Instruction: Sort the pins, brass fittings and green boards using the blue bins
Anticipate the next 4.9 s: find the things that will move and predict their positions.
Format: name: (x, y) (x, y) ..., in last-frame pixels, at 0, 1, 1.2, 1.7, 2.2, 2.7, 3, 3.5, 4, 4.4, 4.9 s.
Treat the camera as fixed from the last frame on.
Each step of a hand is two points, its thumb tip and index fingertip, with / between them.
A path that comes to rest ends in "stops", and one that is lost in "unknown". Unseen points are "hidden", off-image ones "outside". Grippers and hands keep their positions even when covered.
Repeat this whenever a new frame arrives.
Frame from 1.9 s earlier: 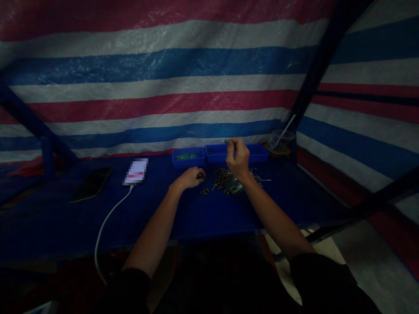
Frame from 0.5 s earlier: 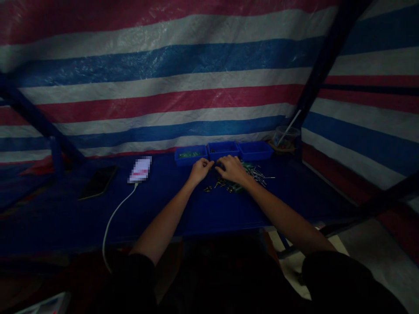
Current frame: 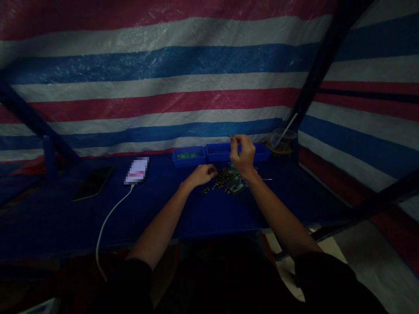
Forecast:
small brass fitting: hidden (213, 160) (227, 139) hidden hidden hidden hidden hidden hidden hidden hidden
small brass fitting: hidden hidden hidden hidden hidden hidden hidden hidden hidden (210, 164) (219, 148)
left hand: (218, 173)/(217, 174) (213, 161)/(215, 165) (218, 175)/(220, 174) (213, 168)/(213, 169) (213, 159)/(212, 166) (220, 180)/(220, 176) (213, 172)/(214, 168) (213, 165)/(213, 164) (208, 179)/(209, 179) (210, 165)/(209, 163) (217, 171)/(213, 176)
right hand: (230, 138)/(227, 140) (217, 160)/(216, 161) (229, 140)/(224, 142) (216, 166)/(218, 163) (214, 166)/(216, 168) (227, 146)/(230, 146) (217, 168)/(215, 165) (218, 159)/(219, 161) (217, 157)/(219, 157) (212, 168)/(211, 166) (223, 148)/(220, 150)

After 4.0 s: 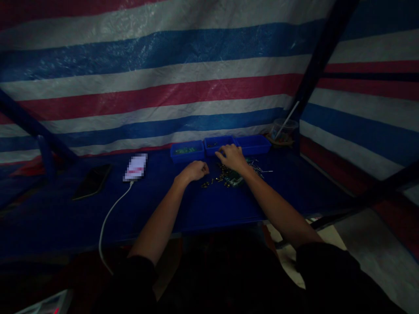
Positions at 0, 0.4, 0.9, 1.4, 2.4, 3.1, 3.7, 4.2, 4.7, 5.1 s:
small brass fitting: hidden (209, 158) (217, 141) hidden hidden hidden hidden hidden hidden hidden
small brass fitting: hidden hidden hidden (210, 161) (208, 148) hidden hidden hidden hidden hidden
small brass fitting: hidden hidden hidden hidden hidden (207, 158) (233, 119) hidden hidden hidden
small brass fitting: hidden hidden hidden hidden hidden hidden (200, 176) (204, 162) (205, 162) (224, 123)
left hand: (207, 174)/(208, 174) (208, 159)/(207, 157) (215, 165)/(211, 170) (210, 162)/(208, 167) (207, 153)/(209, 152) (206, 160)/(206, 155) (205, 181)/(206, 179) (204, 160)/(203, 169) (203, 160)/(198, 171) (195, 186)/(196, 184)
right hand: (215, 151)/(218, 151) (211, 162)/(209, 160) (220, 141)/(217, 143) (213, 153)/(215, 150) (216, 152)/(217, 156) (211, 164)/(209, 159) (232, 124)/(230, 121) (206, 167)/(205, 163) (207, 162)/(208, 161) (223, 130)/(225, 123)

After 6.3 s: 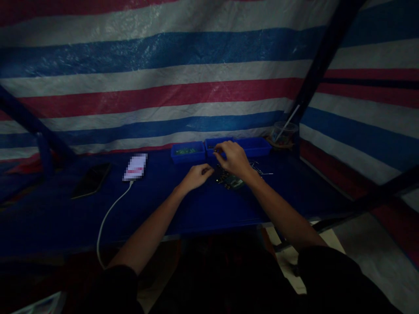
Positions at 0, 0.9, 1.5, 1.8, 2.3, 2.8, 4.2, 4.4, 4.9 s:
small brass fitting: hidden (209, 165) (232, 137) (230, 119) hidden hidden hidden hidden hidden
left hand: (214, 171)/(214, 174) (207, 162)/(206, 171) (217, 176)/(218, 177) (219, 183)/(224, 182) (203, 166)/(205, 166) (204, 162)/(206, 161) (204, 163)/(208, 163) (205, 164)/(209, 161) (206, 162)/(208, 169)
right hand: (215, 154)/(215, 152) (211, 167)/(211, 165) (232, 141)/(229, 146) (230, 126)/(231, 122) (205, 169)/(207, 156) (203, 168)/(207, 167) (206, 163)/(206, 171) (209, 162)/(207, 169) (210, 166)/(209, 164)

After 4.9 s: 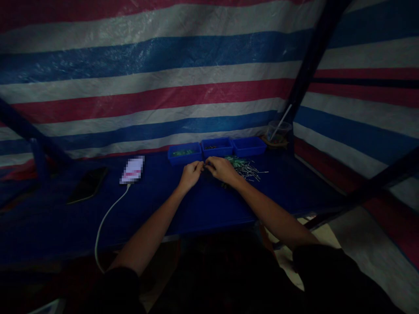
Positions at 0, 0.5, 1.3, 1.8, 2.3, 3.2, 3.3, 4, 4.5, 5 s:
small brass fitting: (204, 164) (218, 134) hidden hidden hidden hidden hidden hidden hidden hidden
small brass fitting: hidden hidden (210, 164) (231, 114) hidden hidden hidden hidden hidden hidden
small brass fitting: hidden hidden hidden hidden (204, 163) (251, 120) (237, 112) hidden hidden hidden
small brass fitting: hidden hidden hidden hidden hidden hidden hidden (211, 162) (237, 117) hidden
left hand: (203, 162)/(205, 169) (220, 181)/(217, 177) (207, 164)/(211, 167) (218, 174)/(224, 173) (205, 163)/(205, 165) (223, 178)/(223, 177) (223, 180)/(223, 179) (210, 163)/(207, 161) (221, 174)/(223, 173) (206, 159)/(206, 168)
right hand: (207, 166)/(206, 164) (220, 136)/(223, 132) (213, 164)/(211, 164) (234, 120)/(230, 118) (212, 163)/(211, 161) (248, 122)/(238, 119) (236, 119)/(233, 117) (214, 163)/(214, 163) (237, 123)/(233, 124) (210, 164)/(209, 162)

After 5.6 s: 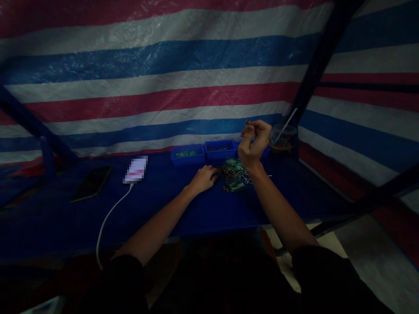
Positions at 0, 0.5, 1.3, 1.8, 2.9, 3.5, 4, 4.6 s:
small brass fitting: hidden (212, 165) (224, 140) hidden hidden hidden hidden hidden
small brass fitting: hidden hidden hidden (212, 164) (215, 164) (248, 120) hidden hidden
small brass fitting: hidden hidden hidden hidden hidden hidden (220, 164) (232, 146)
left hand: (217, 176)/(220, 174) (210, 164)/(213, 168) (217, 174)/(218, 172) (212, 165)/(210, 161) (213, 163)/(214, 169) (216, 167)/(220, 167) (219, 165)/(221, 163) (220, 170)/(223, 170)
right hand: (243, 127)/(238, 120) (215, 169)/(213, 166) (225, 141)/(226, 139) (212, 168)/(213, 166) (217, 166)/(218, 167) (249, 113)/(245, 114) (222, 166)/(221, 167) (235, 148)/(232, 148)

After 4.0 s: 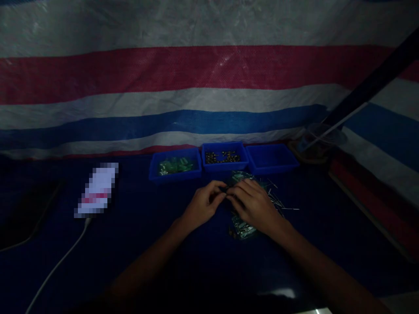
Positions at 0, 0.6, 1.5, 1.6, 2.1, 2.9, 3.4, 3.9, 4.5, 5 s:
small brass fitting: (226, 191) (254, 178) hidden hidden hidden hidden hidden hidden hidden hidden
small brass fitting: hidden hidden hidden hidden (224, 184) (226, 183) (306, 152) hidden hidden hidden
small brass fitting: hidden hidden hidden hidden hidden hidden hidden (216, 176) (221, 185) (220, 186)
left hand: (224, 193)/(227, 186) (225, 197)/(229, 195) (222, 190)/(220, 202) (222, 189)/(220, 201) (221, 187)/(223, 187) (223, 183)/(224, 189) (216, 186)/(220, 185) (212, 180)/(217, 178) (217, 187)/(220, 184) (218, 185)/(221, 193)
right hand: (230, 198)/(227, 195) (259, 183)/(254, 183) (226, 198)/(225, 195) (228, 196)/(227, 194) (240, 158)/(243, 143) (231, 185)/(228, 184) (294, 169)/(323, 171) (229, 188)/(224, 180) (222, 188)/(223, 191) (226, 190)/(224, 188)

